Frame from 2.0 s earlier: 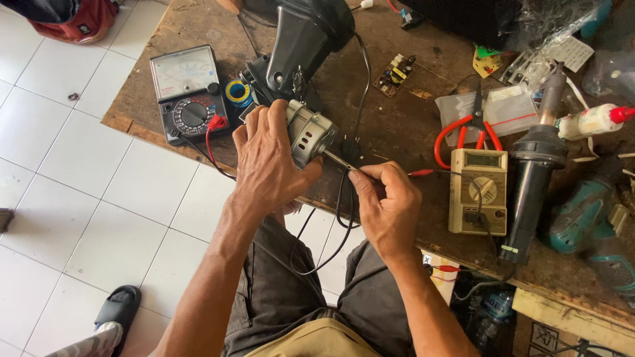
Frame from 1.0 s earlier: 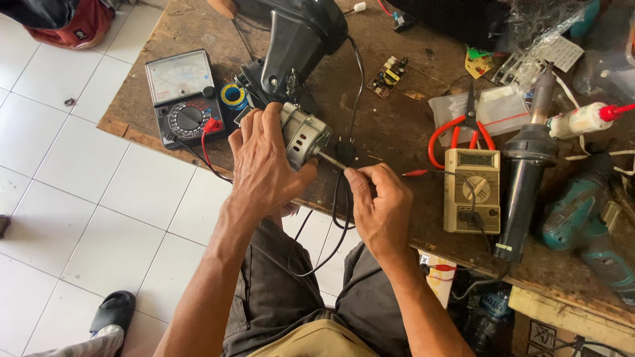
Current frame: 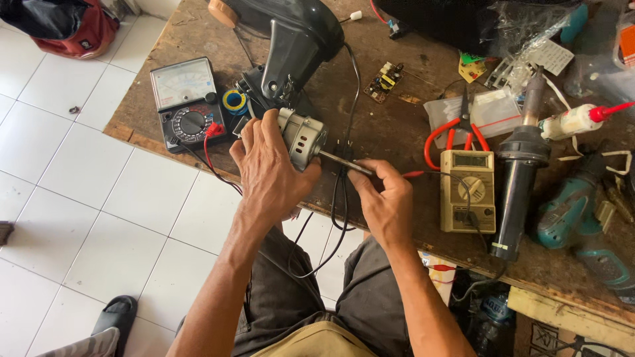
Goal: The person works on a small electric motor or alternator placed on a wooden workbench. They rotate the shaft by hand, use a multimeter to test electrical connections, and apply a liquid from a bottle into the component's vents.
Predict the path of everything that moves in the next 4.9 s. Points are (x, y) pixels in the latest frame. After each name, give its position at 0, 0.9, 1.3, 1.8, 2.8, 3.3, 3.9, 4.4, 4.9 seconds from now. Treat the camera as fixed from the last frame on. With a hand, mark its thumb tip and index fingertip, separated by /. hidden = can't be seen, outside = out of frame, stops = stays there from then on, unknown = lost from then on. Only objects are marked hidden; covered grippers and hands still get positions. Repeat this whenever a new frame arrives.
silver electric fan motor: (298, 138) (299, 136) (299, 143) (305, 167) (292, 168) (292, 164) (301, 166) stops
black power cord with plug: (341, 228) (341, 228) (341, 228) (341, 229) (328, 258) (319, 258) (319, 253) (327, 225) (327, 225)
left hand: (316, 167)/(279, 113) (305, 192)/(303, 210) (307, 195)/(306, 221) (315, 215)/(312, 234) (313, 208)/(316, 215) (311, 204)/(319, 215) (315, 208)/(310, 229) (313, 210)/(309, 230) (315, 205)/(316, 227)
right hand: (352, 169)/(354, 166) (351, 188)/(379, 173) (358, 203)/(373, 177) (387, 209)/(408, 178) outside (519, 329)/(512, 327) (525, 318)/(510, 327) (412, 239)/(426, 210) (388, 162)/(375, 179)

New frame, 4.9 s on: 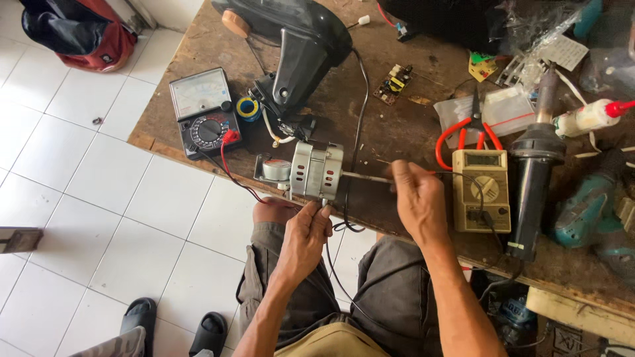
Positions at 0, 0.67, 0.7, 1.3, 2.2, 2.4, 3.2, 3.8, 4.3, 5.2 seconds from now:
left hand: (328, 205)/(329, 228) (328, 208)/(330, 230) (327, 208)/(330, 231) (326, 208)/(328, 229) (324, 207)/(327, 226) (324, 206)/(327, 226) (323, 206)/(328, 225) (325, 211)/(327, 224) (323, 210)/(315, 228) (325, 211)/(316, 226)
right hand: (399, 162)/(387, 180) (392, 183)/(392, 178) (391, 183)/(392, 179) (393, 184)/(397, 177) (396, 184)/(399, 179) (395, 185)/(398, 179) (395, 188)/(398, 180) (395, 188)/(398, 179) (393, 184)/(397, 174) (399, 179)/(401, 169)

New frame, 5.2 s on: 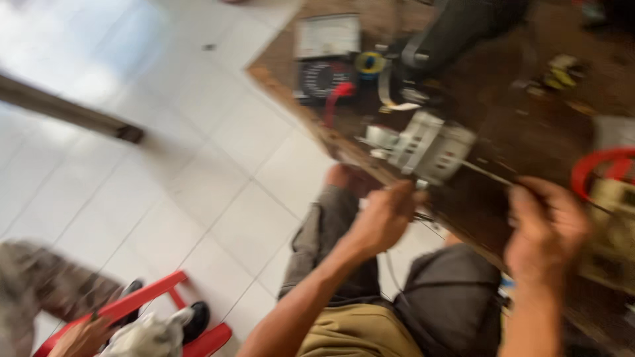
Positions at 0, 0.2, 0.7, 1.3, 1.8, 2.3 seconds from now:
left hand: (419, 198)/(404, 210) (415, 195)/(411, 211) (424, 190)/(419, 212) stops
right hand: (518, 191)/(523, 180) (507, 192)/(513, 183) (508, 186)/(510, 182) (509, 189)/(512, 183) (509, 189)/(511, 185) (515, 189)/(516, 185)

